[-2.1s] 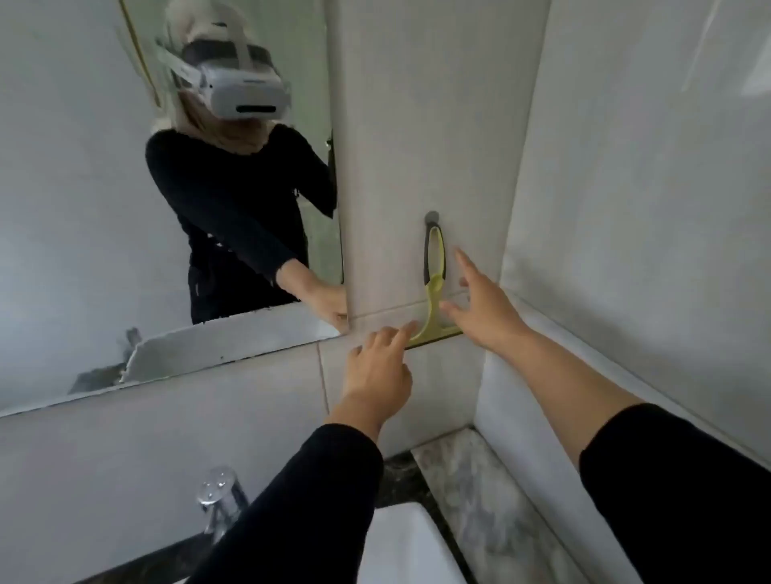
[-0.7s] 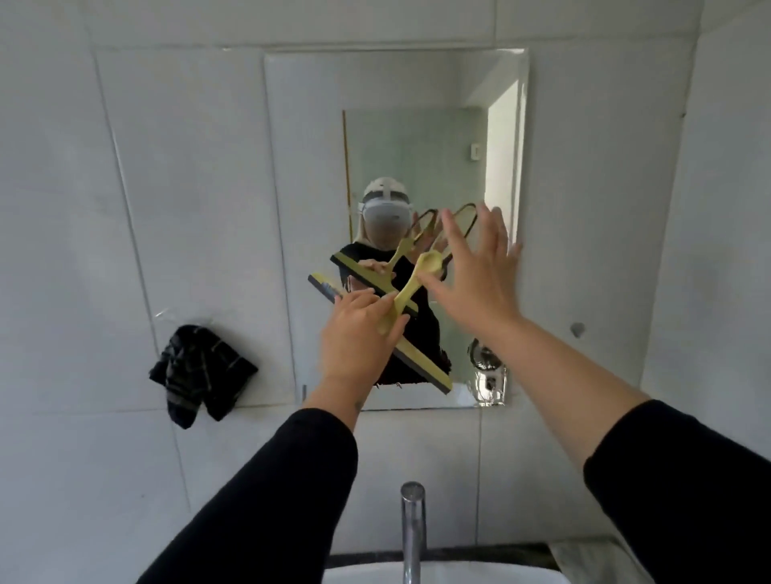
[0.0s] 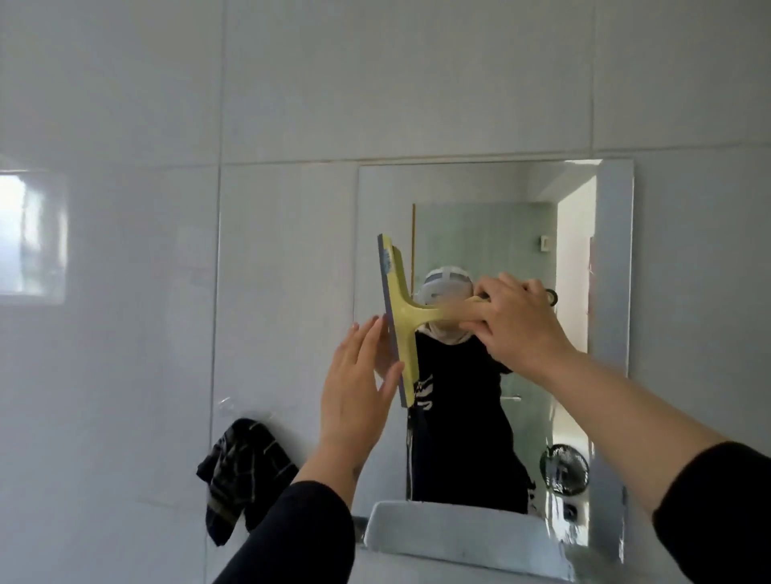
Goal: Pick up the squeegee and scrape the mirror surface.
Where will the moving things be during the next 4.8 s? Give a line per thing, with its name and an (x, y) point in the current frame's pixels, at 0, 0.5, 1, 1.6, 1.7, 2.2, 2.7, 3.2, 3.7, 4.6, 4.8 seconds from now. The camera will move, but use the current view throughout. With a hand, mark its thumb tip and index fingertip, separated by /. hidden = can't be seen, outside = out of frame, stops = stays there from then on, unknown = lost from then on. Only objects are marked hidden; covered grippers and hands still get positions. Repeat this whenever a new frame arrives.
yellow-green squeegee: (424, 315) (388, 179) (401, 175) (507, 184) (530, 186) (591, 222) (541, 258) (423, 263) (459, 276) (563, 340) (555, 365)
left hand: (399, 361)/(378, 318) (415, 349)/(382, 297) (417, 347)/(381, 291) (435, 352)/(395, 294) (435, 353)/(396, 293) (436, 357)/(396, 294) (423, 351)/(379, 299) (412, 375)/(374, 320) (419, 378)/(372, 330) (427, 395)/(386, 339) (427, 394)/(387, 339)
right hand: (463, 321)/(441, 297) (423, 181)/(393, 159) (436, 175)/(402, 155) (551, 196)/(512, 167) (574, 202)/(535, 169) (606, 245)/(598, 208) (523, 275)/(547, 247) (414, 290)/(424, 253) (490, 300)/(458, 264) (565, 376)/(569, 338) (541, 394)/(558, 361)

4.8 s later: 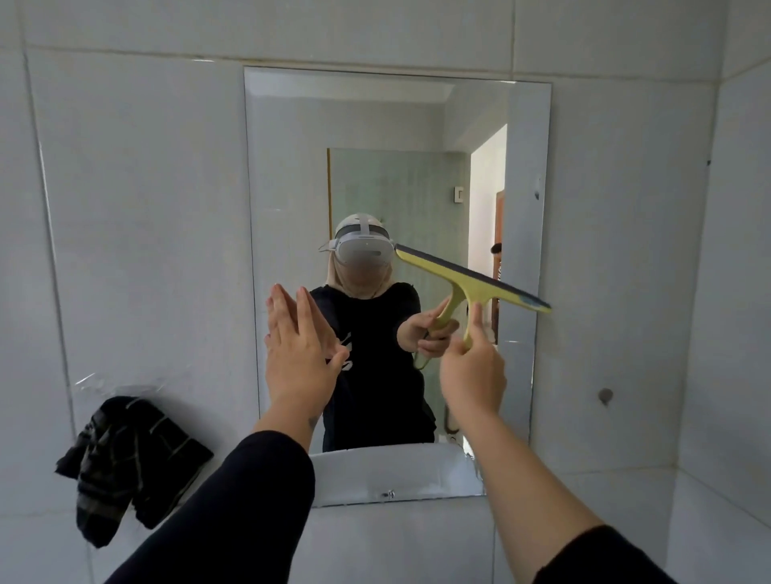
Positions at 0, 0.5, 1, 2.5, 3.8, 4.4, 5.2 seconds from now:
yellow-green squeegee: (476, 301) (404, 315) (345, 322) (450, 382) (452, 410) (489, 454) (370, 469)
left hand: (346, 345)/(296, 287) (307, 358)/(258, 305) (290, 375)/(242, 318) (337, 397)/(302, 337) (319, 377)/(327, 315) (318, 375)/(327, 316) (327, 376)/(327, 315)
right hand: (462, 332)/(478, 298) (384, 343)/(408, 305) (375, 361)/(342, 310) (431, 416)/(453, 376) (502, 470)/(455, 409) (470, 492)/(488, 448) (352, 509)/(369, 457)

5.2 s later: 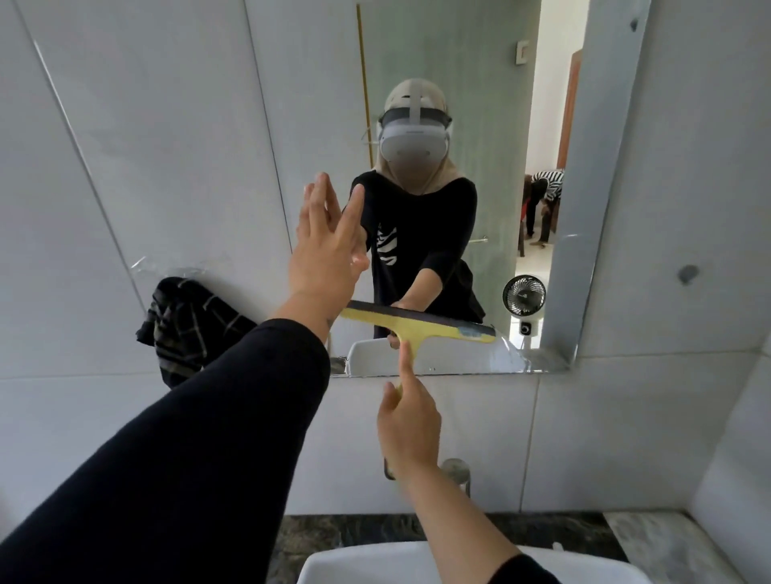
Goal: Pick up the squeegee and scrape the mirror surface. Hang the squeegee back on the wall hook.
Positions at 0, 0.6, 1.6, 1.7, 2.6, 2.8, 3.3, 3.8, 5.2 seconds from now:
yellow-green squeegee: (408, 343) (397, 347) (548, 349) (551, 356) (561, 419) (576, 427) (586, 450) (674, 415) (702, 370)
left hand: (362, 255)/(356, 187) (361, 259)/(356, 185) (442, 275)/(445, 201) (442, 275)/(445, 201) (443, 274)/(446, 203) (443, 272)/(446, 201) (552, 337)/(533, 276) (547, 340)/(519, 309) (592, 414)/(600, 398)
right hand: (391, 377)/(407, 333) (437, 380)/(398, 332) (561, 391)/(540, 340) (556, 395)/(542, 346) (558, 451)/(548, 405) (576, 461)/(574, 404) (616, 453)/(577, 412) (675, 403)/(717, 301) (665, 315)/(694, 277)

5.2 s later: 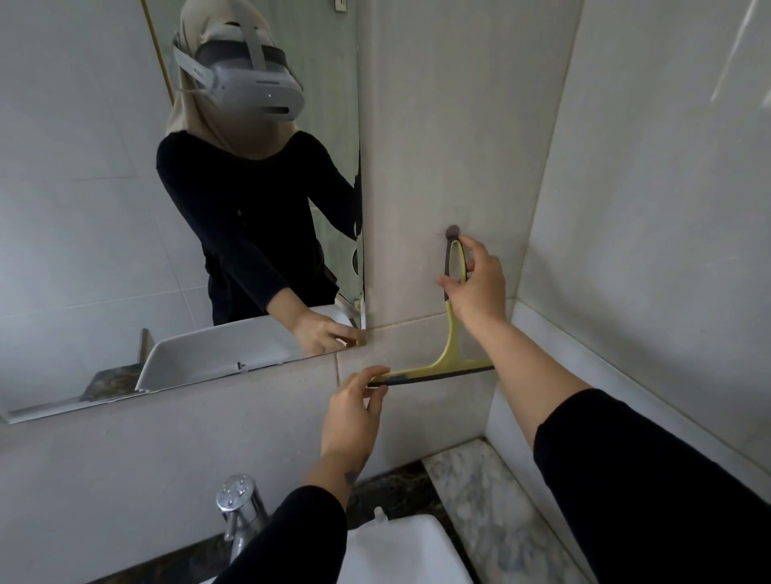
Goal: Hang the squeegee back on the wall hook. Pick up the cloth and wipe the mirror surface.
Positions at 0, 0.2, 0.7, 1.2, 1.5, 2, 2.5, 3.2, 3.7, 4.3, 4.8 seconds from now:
yellow-green squeegee: (454, 331) (451, 325) (429, 343) hidden hidden hidden hidden hidden hidden hidden hidden
left hand: (384, 385)/(390, 368) (376, 397)/(368, 361) (59, 454)/(68, 414) outside outside outside outside outside outside outside outside
right hand: (438, 276)/(460, 236) (430, 302)/(467, 249) (159, 396)/(188, 328) outside outside outside outside outside outside outside unknown

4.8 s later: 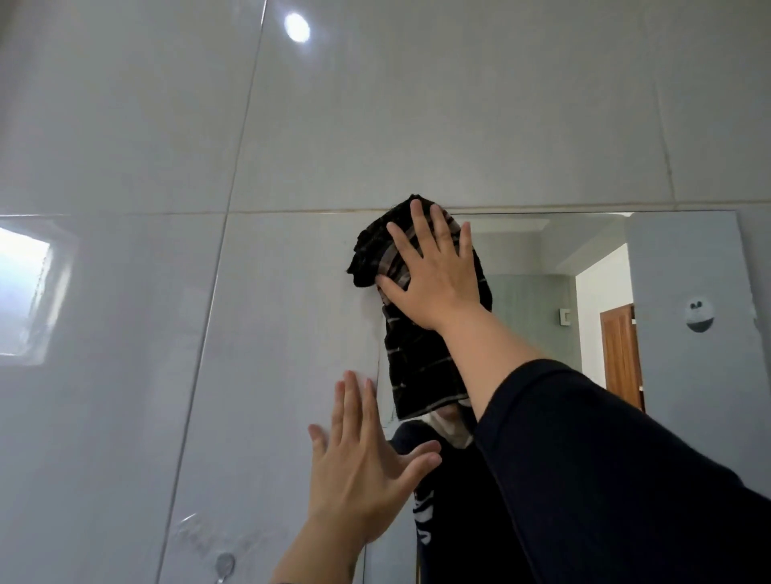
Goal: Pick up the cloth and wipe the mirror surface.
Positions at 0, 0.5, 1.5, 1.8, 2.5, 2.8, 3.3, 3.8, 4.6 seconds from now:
black plaid cloth: (419, 301) (494, 306) (581, 320) (440, 337) (594, 381) (719, 423) (627, 434) (423, 438) (695, 506)
left hand: (437, 449)/(361, 374) (451, 432)/(371, 363) (448, 431)/(373, 361) (399, 439)/(347, 377) (409, 492)/(372, 410) (404, 498)/(374, 411) (415, 496)/(375, 411) (395, 523)/(327, 449) (404, 549)/(364, 451)
right hand: (380, 275)/(394, 221) (456, 269)/(461, 223) (541, 278)/(551, 230) (401, 315)/(400, 267) (548, 347)/(550, 293) (673, 376)/(687, 324) (578, 391)/(588, 336) (381, 419)/(375, 365) (644, 464)/(643, 399)

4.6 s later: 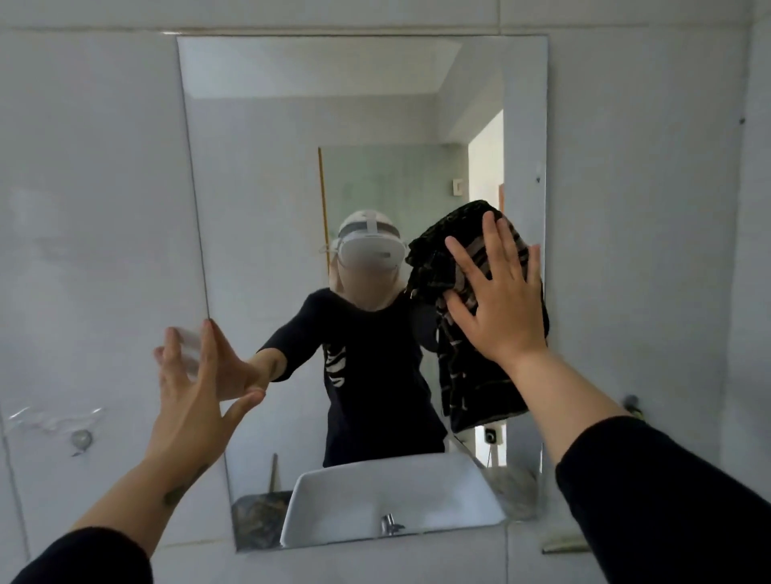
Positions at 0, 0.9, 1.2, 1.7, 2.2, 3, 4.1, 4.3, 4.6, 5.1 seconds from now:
black plaid cloth: (479, 311) (292, 372) (311, 415) (481, 390) (419, 424) (352, 458) (410, 499) (340, 498) (309, 534) (436, 479)
left hand: (259, 390)/(200, 317) (206, 371)/(172, 317) (227, 342)/(204, 287) (271, 336)/(277, 272) (273, 336)/(276, 269) (273, 337)/(276, 267) (270, 392)/(285, 335) (267, 394)/(285, 335) (266, 394)/(285, 334) (309, 411)/(316, 350)
right hand: (450, 288)/(453, 234) (248, 367)/(231, 316) (265, 413)/(236, 369) (449, 373)/(454, 319) (377, 402)/(383, 347) (322, 458)/(301, 410) (374, 507)/(365, 451) (297, 509)/(276, 457) (264, 553)/(228, 511) (404, 483)/(392, 432)

